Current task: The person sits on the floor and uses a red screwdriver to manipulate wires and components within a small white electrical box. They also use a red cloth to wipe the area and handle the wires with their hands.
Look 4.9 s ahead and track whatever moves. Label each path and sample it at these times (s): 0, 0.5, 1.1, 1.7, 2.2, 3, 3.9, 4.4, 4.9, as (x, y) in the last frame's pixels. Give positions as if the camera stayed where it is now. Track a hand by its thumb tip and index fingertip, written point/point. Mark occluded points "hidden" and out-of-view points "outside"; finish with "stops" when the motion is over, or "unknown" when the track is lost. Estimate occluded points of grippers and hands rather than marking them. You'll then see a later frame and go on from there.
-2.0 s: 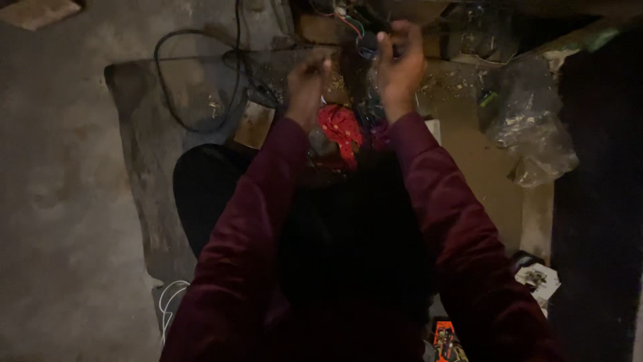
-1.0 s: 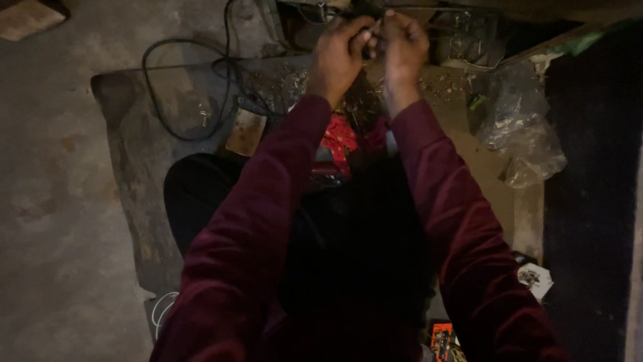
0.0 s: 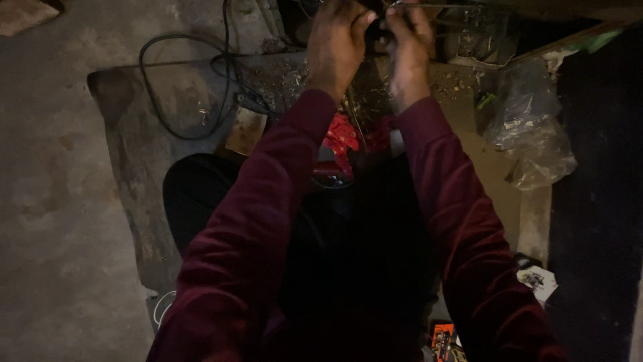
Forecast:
small black component with wires: (377, 28) (376, 29) (366, 16) (367, 17) (378, 7) stops
left hand: (371, 15)/(362, 13) (374, 18)/(372, 9) (358, 14)/outside (346, 65)/(338, 38) (343, 153)/(338, 125) (327, 167)/(331, 149) (316, 148)/(305, 139) (313, 161)/(312, 154) (317, 161)/(313, 156)
right hand: (392, 19)/outside (389, 21)/(394, 16) (375, 10)/(374, 1) outside/(385, 4) (398, 76)/(397, 71) (337, 169)/(339, 155) (344, 163)/(341, 142) (345, 158)/(345, 152) (333, 162)/(338, 151)

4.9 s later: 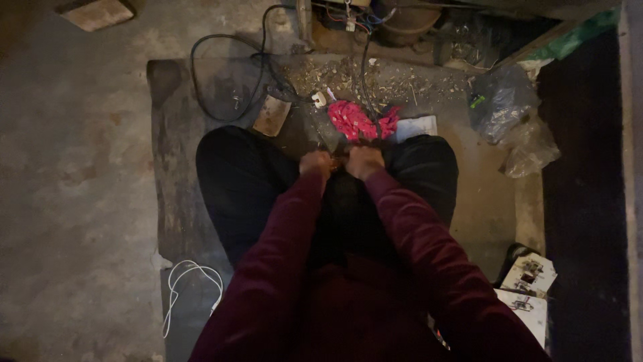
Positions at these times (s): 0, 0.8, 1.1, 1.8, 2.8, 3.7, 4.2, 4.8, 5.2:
red screwdriver: (340, 160) (380, 113) (390, 122) (363, 122) (379, 73) (384, 67) (402, 67) (396, 62) (412, 70)
left hand: (330, 166)/(326, 162) (330, 147)/(320, 125) (330, 140)/(321, 116) (340, 138)/(338, 117) (384, 89)/(381, 73) (389, 94)/(380, 86) (401, 93)/(391, 77) (400, 89)/(390, 80) (401, 83)/(395, 55)
right hand: (343, 159)/(348, 152) (394, 109)/(408, 103) (394, 120)/(410, 107) (365, 123)/(374, 110) (372, 121)/(388, 100) (382, 115)/(375, 112) (397, 109)/(386, 114) (393, 111)/(382, 106) (406, 91)/(404, 84)

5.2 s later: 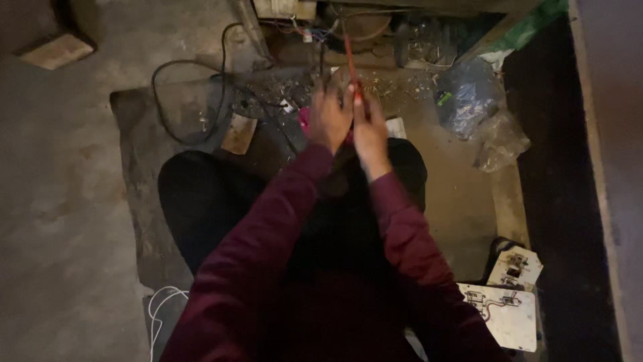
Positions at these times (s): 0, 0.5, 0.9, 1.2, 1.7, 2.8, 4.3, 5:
red screwdriver: (354, 78) (346, 18) (354, 33) (350, 44) (363, 39) (358, 35) (384, 101) (374, 96)
left hand: (351, 90)/(340, 64) (336, 68)/(332, 28) (353, 50)/(344, 25) (358, 65)/(345, 40) (368, 52)/(357, 29) (366, 54)/(352, 23) (364, 117)/(365, 87) (356, 116)/(352, 84)
right hand: (358, 97)/(357, 90) (347, 28)/(370, 30) (359, 43)/(369, 53) (355, 60)/(359, 52) (367, 53)/(375, 36) (365, 50)/(373, 30) (388, 111)/(401, 105) (375, 106)/(388, 99)

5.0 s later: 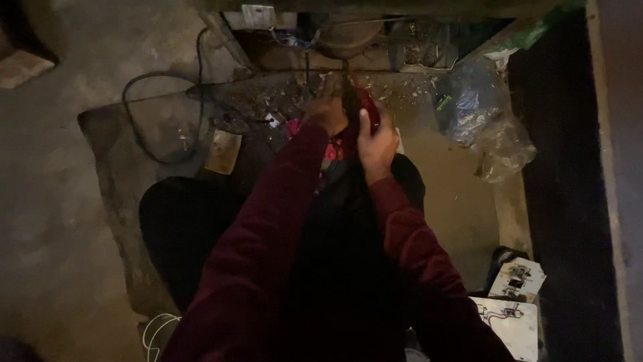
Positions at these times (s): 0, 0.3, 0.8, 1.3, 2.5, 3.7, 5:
red screwdriver: (363, 99) (363, 95) (358, 95) (354, 103) (317, 150) (320, 157) (286, 163)
red patterned cloth: (327, 146) (327, 146) (327, 146) (327, 146) (327, 146) (327, 146) (302, 175)
left hand: (343, 115)/(338, 78) (340, 111)/(337, 74) (337, 114)/(336, 75) (346, 112)/(339, 90) (310, 151)/(305, 130) (320, 166)/(317, 138) (298, 179)/(282, 159)
right hand: (364, 110)/(379, 101) (363, 111)/(377, 101) (356, 117)/(364, 100) (339, 129)/(350, 106) (320, 168)/(326, 148) (317, 167)/(323, 150) (302, 153)/(304, 133)

